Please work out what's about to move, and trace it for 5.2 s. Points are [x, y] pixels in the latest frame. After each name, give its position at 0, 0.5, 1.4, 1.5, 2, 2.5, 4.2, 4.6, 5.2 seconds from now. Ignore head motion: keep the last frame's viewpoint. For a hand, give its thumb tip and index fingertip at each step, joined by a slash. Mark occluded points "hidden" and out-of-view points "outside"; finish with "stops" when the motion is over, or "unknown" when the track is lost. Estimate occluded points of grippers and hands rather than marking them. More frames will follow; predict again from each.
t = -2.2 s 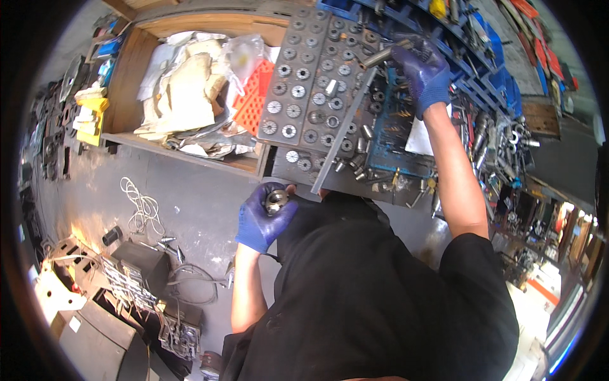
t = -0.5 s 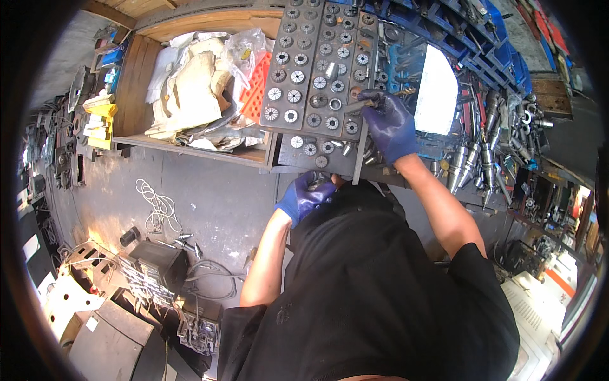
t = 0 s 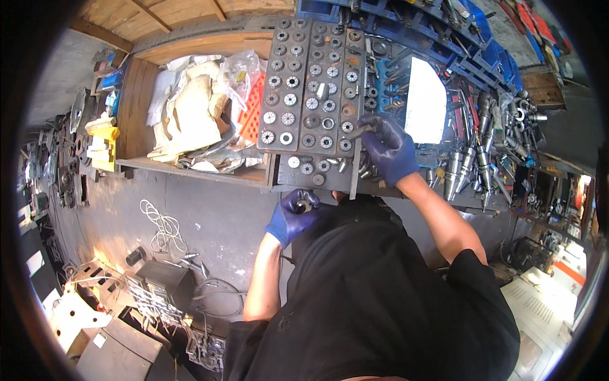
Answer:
round steel collet nut: [304, 203] [377, 240] [460, 279] [477, 278] [528, 272] hidden [551, 241] [553, 242] [556, 244]
cylindrical steel tool shank: [360, 132] [361, 200] [471, 280] [476, 281] hidden hidden [551, 249] [555, 246] [560, 242]
left hand: [317, 212]/[317, 204] [352, 219]/[353, 217] [465, 281]/[461, 279] [474, 279]/[473, 276] [526, 273]/[529, 275] [541, 288]/[540, 290] [551, 244]/[550, 244] [553, 243]/[552, 244] [559, 239]/[558, 240]
right hand: [366, 136]/[364, 120] [371, 199]/[368, 183] [475, 280]/[473, 273] [481, 281]/[479, 275] [419, 285]/[415, 285] [454, 283]/[450, 282] [552, 247]/[551, 246] [556, 245]/[556, 244] [560, 242]/[560, 242]

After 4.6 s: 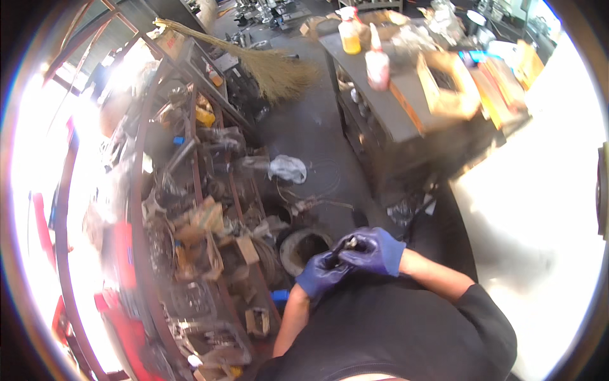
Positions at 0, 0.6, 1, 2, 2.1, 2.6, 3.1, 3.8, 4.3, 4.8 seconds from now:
round steel collet nut: [341, 264] [296, 87] [283, 39] outside outside hidden hidden hidden outside outside
cylindrical steel tool shank: [350, 244] [272, 66] [290, 28] outside outside outside outside outside outside outside
left hand: [347, 268]/[349, 256] [271, 87]/[277, 87] [286, 37]/[291, 40] outside outside outside outside outside outside outside
right hand: [342, 257]/[338, 250] [273, 64]/[270, 65] [297, 23]/[295, 25] outside outside outside outside outside outside outside

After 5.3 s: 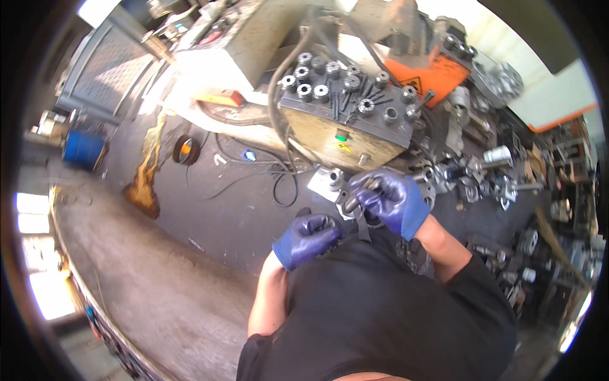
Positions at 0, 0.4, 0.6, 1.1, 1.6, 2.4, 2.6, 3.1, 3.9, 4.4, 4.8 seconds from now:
round steel collet nut: [319, 229] [274, 211] [267, 206] [268, 200] [268, 205] [350, 272] [394, 295] [464, 304] [542, 241] [563, 219] [573, 207]
cylindrical steel tool shank: [358, 197] [416, 110] [410, 114] [411, 112] [413, 118] [394, 275] [428, 295] [482, 309] [548, 262] [567, 233] [575, 225]
steel collet sleeve: [390, 115] [390, 115] [390, 115] [394, 117] [396, 119] [368, 282] [404, 302] [462, 312] [538, 248] [560, 235] [570, 228]
left hand: [336, 232]/[339, 235] [292, 204]/[296, 210] [284, 198]/[289, 204] [285, 192]/[289, 197] [286, 195]/[292, 199] [380, 275]/[380, 280] [418, 298]/[415, 300] [477, 313]/[471, 313] [547, 246]/[542, 248] [569, 235]/[566, 236] [573, 212]/[572, 210]
right hand: [362, 194]/[357, 185] [423, 103]/[427, 96] [415, 104]/[418, 100] [409, 105]/[414, 101] [408, 114]/[412, 104] [409, 265]/[398, 263] [441, 285]/[434, 281] [495, 304]/[492, 299] [550, 257]/[547, 253] [568, 234]/[567, 230] [576, 223]/[575, 220]

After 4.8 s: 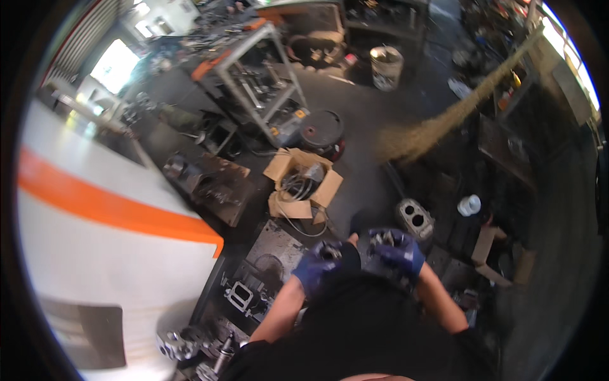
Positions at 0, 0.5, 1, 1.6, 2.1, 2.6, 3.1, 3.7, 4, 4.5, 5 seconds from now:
round steel collet nut: [329, 252] [362, 97] [394, 35] hidden hidden hidden hidden outside outside outside outside
cylindrical steel tool shank: [386, 239] [408, 108] [405, 35] [452, 22] [472, 19] hidden hidden outside outside outside outside
steel collet sleeve: [390, 254] [401, 107] [401, 33] hidden hidden hidden hidden hidden hidden hidden hidden
left hand: [339, 264]/[341, 244] [360, 90]/[366, 92] [392, 30]/[398, 34] [464, 29]/[462, 39] [470, 18]/[466, 24] [462, 10]/[462, 13] outside/[453, 1] outside outside outside outside
right hand: [378, 246]/[373, 233] [400, 108]/[397, 105] [400, 34]/[401, 34] [456, 25]/[461, 29] [467, 18]/[468, 19] [459, 8]/[460, 9] outside outside outside outside outside

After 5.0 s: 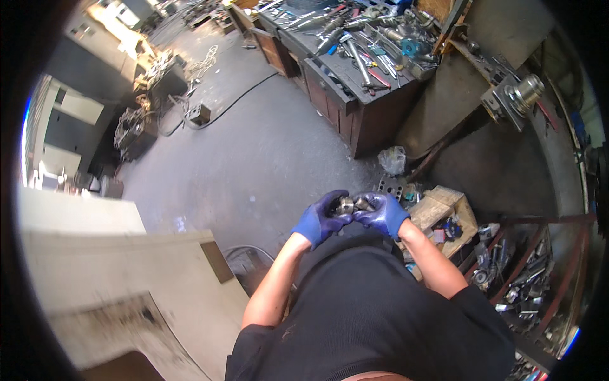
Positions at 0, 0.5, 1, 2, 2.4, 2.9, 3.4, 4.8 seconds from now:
round steel collet nut: [344, 205] [326, 91] [339, 74] [340, 79] [340, 79] [341, 81] stops
cylindrical steel tool shank: [364, 204] [339, 100] [348, 78] [350, 70] hidden hidden hidden [345, 73]
left hand: [349, 220]/[346, 194] [332, 100]/[333, 86] [337, 81]/[345, 71] [338, 83]/[349, 73] [338, 84]/[349, 74] stops
right hand: [356, 215]/[352, 204] [330, 103]/[330, 95] [337, 75]/[346, 76] [354, 68]/[357, 67] [346, 63]/[350, 58] [343, 58]/[346, 52] [341, 64]/[343, 61] [346, 72]/[350, 75]

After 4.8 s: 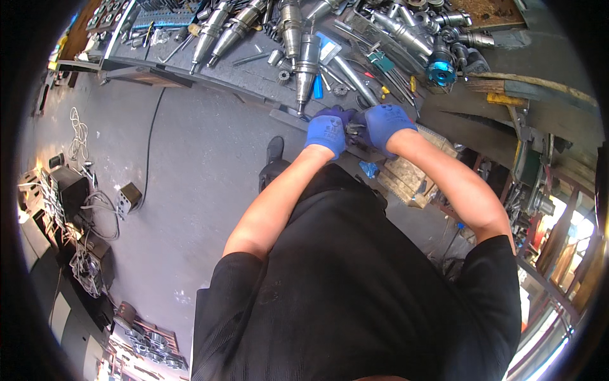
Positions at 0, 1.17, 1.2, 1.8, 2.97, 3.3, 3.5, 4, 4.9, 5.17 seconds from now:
left hand: [350, 130]/[352, 117] [352, 137]/[356, 121] [353, 137]/[356, 121] [352, 138]/[352, 125] [350, 132]/[352, 115] [352, 135]/[349, 115] [350, 132]/[348, 114] [348, 139]/[340, 125] [352, 135]/[351, 121] [352, 136]/[352, 121]
right hand: [366, 128]/[365, 125] [364, 134]/[364, 129] [364, 135]/[364, 129] [366, 135]/[365, 135] [366, 132]/[372, 123] [369, 129]/[370, 120] [362, 125]/[363, 117] [365, 126]/[367, 125] [360, 134]/[364, 130] [360, 140]/[363, 135]

